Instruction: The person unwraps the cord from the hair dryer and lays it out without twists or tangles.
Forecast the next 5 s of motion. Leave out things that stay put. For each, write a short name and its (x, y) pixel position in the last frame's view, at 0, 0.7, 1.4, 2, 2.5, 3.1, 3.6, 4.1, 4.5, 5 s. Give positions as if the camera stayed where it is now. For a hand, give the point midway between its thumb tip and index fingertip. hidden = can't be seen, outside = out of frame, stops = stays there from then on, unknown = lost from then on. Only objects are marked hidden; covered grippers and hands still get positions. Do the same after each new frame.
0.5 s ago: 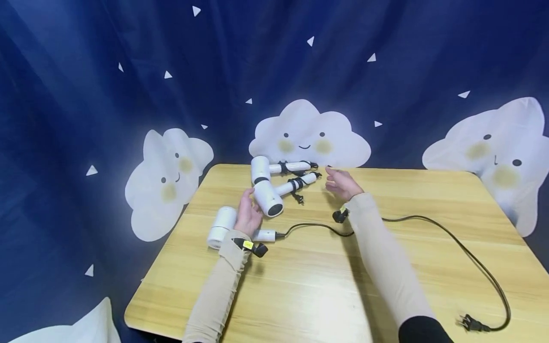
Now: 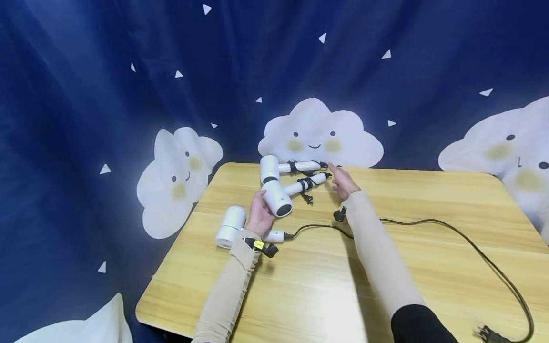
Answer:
white hair dryer with black cord: (287, 191) (293, 193) (309, 183) (324, 181) (323, 179) (317, 184) (315, 187) (314, 186) (317, 189) (323, 195)
left hand: (267, 193) (270, 191) (282, 180) (297, 176) (301, 172) (309, 187) (309, 190) (307, 189) (310, 192) (316, 198)
right hand: (330, 164) (334, 178) (358, 176) (374, 179) (375, 178) (367, 180) (365, 184) (375, 180) (349, 200) unknown

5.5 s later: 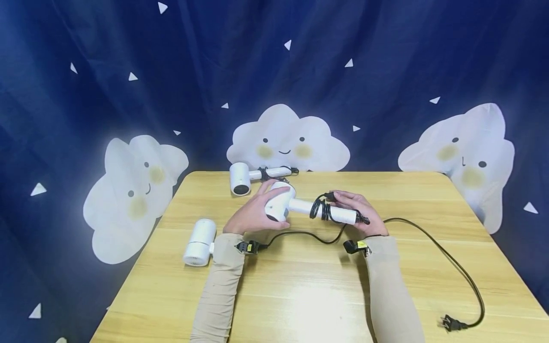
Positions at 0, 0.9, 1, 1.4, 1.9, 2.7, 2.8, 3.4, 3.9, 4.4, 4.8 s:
white hair dryer with black cord: (295, 205) (291, 203) (290, 202) (286, 199) (283, 197) (279, 194) (279, 194) (282, 196) (285, 199) stops
left hand: (288, 208) (283, 205) (283, 204) (278, 202) (275, 200) (271, 197) (270, 197) (273, 198) (276, 201) stops
right hand: (332, 197) (337, 188) (337, 189) (334, 197) (330, 216) (330, 227) (330, 227) (337, 212) (345, 199) (351, 188) (352, 184)

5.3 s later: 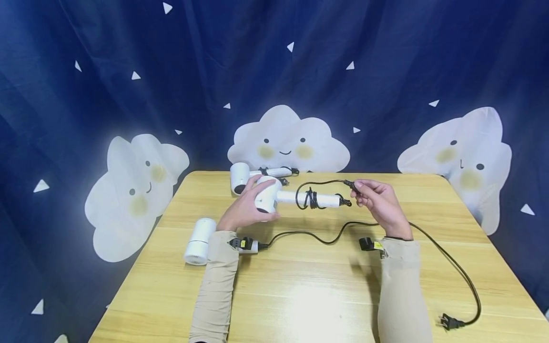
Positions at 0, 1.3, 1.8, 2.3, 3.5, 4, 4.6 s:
right hand: (354, 185) (342, 225) (340, 219) (347, 202) (354, 184) (346, 199) (349, 206)

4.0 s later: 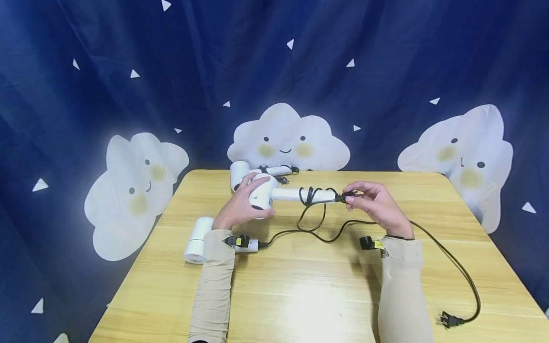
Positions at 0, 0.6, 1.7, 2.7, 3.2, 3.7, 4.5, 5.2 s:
right hand: (346, 197) (349, 204) (356, 205) (349, 197) (351, 189) (354, 185) (354, 188) (357, 194)

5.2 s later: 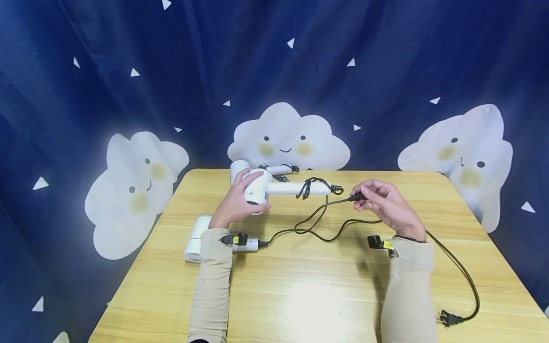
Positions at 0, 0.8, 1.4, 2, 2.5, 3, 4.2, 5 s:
white hair dryer with black cord: (274, 189) (275, 188) (279, 191) (285, 195) (279, 192) (277, 189) stops
left hand: (265, 190) (265, 190) (270, 192) (274, 196) (270, 192) (267, 189) stops
right hand: (358, 193) (350, 200) (345, 192) (341, 178) (328, 199) (326, 215) (338, 202) (344, 196)

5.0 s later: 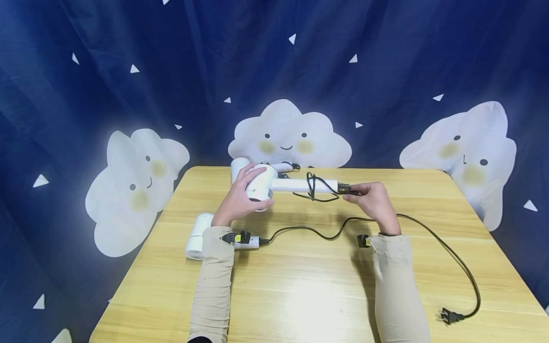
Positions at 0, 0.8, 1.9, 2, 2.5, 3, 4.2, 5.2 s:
white hair dryer with black cord: (278, 185) (283, 189) (287, 193) (286, 192) (279, 186) (277, 183) (280, 185) (287, 191)
right hand: (345, 194) (351, 180) (344, 171) (343, 174) (332, 209) (336, 219) (343, 205) (363, 169)

